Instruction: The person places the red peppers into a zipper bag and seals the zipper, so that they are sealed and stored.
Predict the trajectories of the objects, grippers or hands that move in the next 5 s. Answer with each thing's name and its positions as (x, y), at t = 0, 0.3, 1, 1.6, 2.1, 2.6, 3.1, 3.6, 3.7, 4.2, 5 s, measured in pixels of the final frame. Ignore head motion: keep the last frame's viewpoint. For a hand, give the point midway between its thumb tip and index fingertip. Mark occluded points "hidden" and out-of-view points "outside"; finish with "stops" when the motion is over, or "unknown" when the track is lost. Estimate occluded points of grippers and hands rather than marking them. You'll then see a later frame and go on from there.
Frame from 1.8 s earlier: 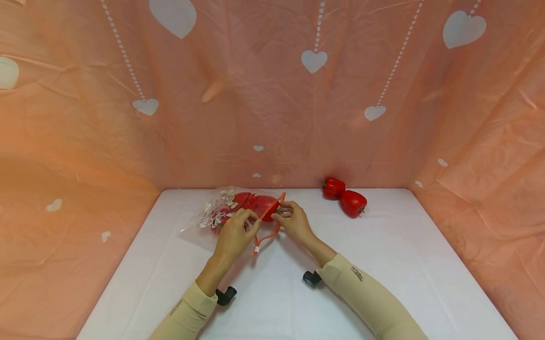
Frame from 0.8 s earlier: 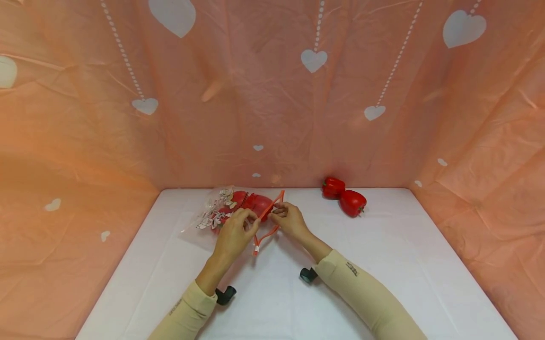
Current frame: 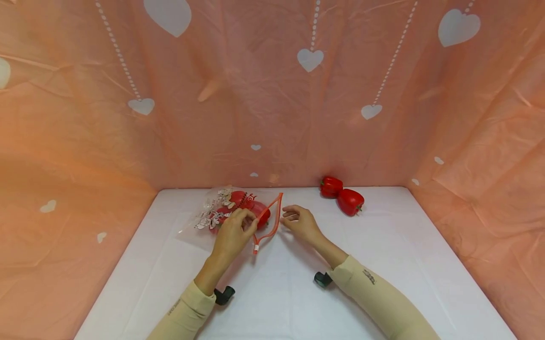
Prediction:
right hand: (278, 216) (285, 218) (302, 216) (319, 210) (333, 205) (344, 198) (350, 198) (353, 197) (352, 198) (353, 200) (353, 203)

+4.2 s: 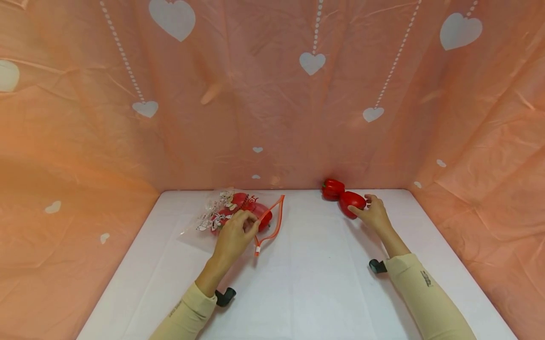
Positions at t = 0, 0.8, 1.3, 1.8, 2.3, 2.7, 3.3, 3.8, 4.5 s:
large red bell pepper: (353, 204) (352, 206) (342, 208) (325, 210) (310, 216) (303, 220) (292, 226) (282, 231) (274, 229)
right hand: (355, 202) (355, 205) (346, 207) (330, 211) (314, 216) (307, 219) (296, 226) (287, 230) (279, 228)

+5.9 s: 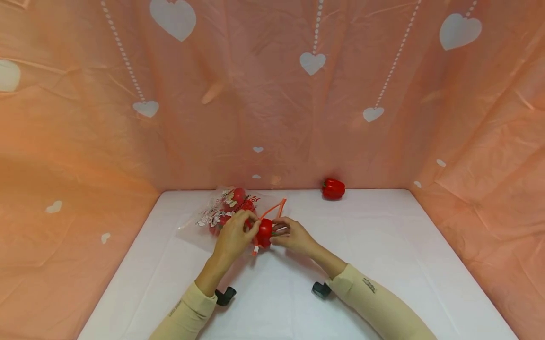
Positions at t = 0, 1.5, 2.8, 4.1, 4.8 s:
large red bell pepper: (262, 231) (251, 231) stops
right hand: (269, 232) (254, 232) (298, 215) (331, 189) (333, 188)

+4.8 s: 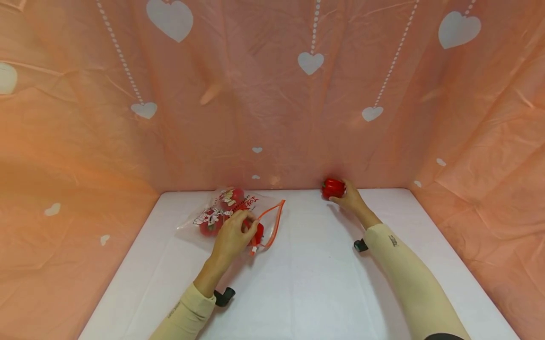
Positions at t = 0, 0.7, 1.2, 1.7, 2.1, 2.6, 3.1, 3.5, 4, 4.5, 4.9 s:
red bell pepper: (333, 189) (332, 191) (329, 195) (323, 200) (318, 205) (307, 211) (297, 217) (291, 220) (283, 222) (277, 222) (274, 222)
right hand: (332, 188) (334, 192) (332, 197) (326, 201) (320, 206) (311, 214) (301, 219) (295, 223) (286, 225) (280, 224) (278, 223)

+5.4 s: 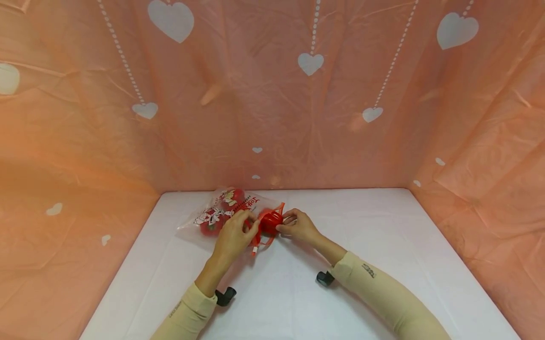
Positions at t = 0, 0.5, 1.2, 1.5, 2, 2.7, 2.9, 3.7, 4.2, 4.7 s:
red bell pepper: (270, 222) (267, 218) (262, 215) (259, 212) stops
left hand: (255, 223) (256, 224) (256, 224) (255, 224) (256, 226) (260, 232) (260, 234) (248, 251) (242, 262) (237, 267)
right hand: (278, 224) (275, 221) (269, 220) (267, 219) (266, 222) (271, 233) (270, 239) (259, 261) (254, 265) (251, 266)

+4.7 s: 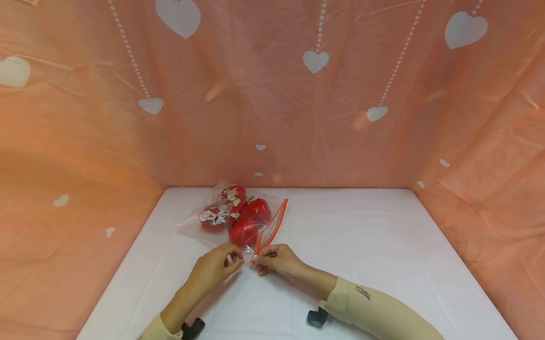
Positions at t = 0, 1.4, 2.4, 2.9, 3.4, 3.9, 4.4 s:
left hand: (238, 263) (243, 261) (244, 255) (245, 253) (247, 254) stops
right hand: (252, 263) (249, 254) (248, 255) (248, 255) (248, 255) (251, 253) (256, 248)

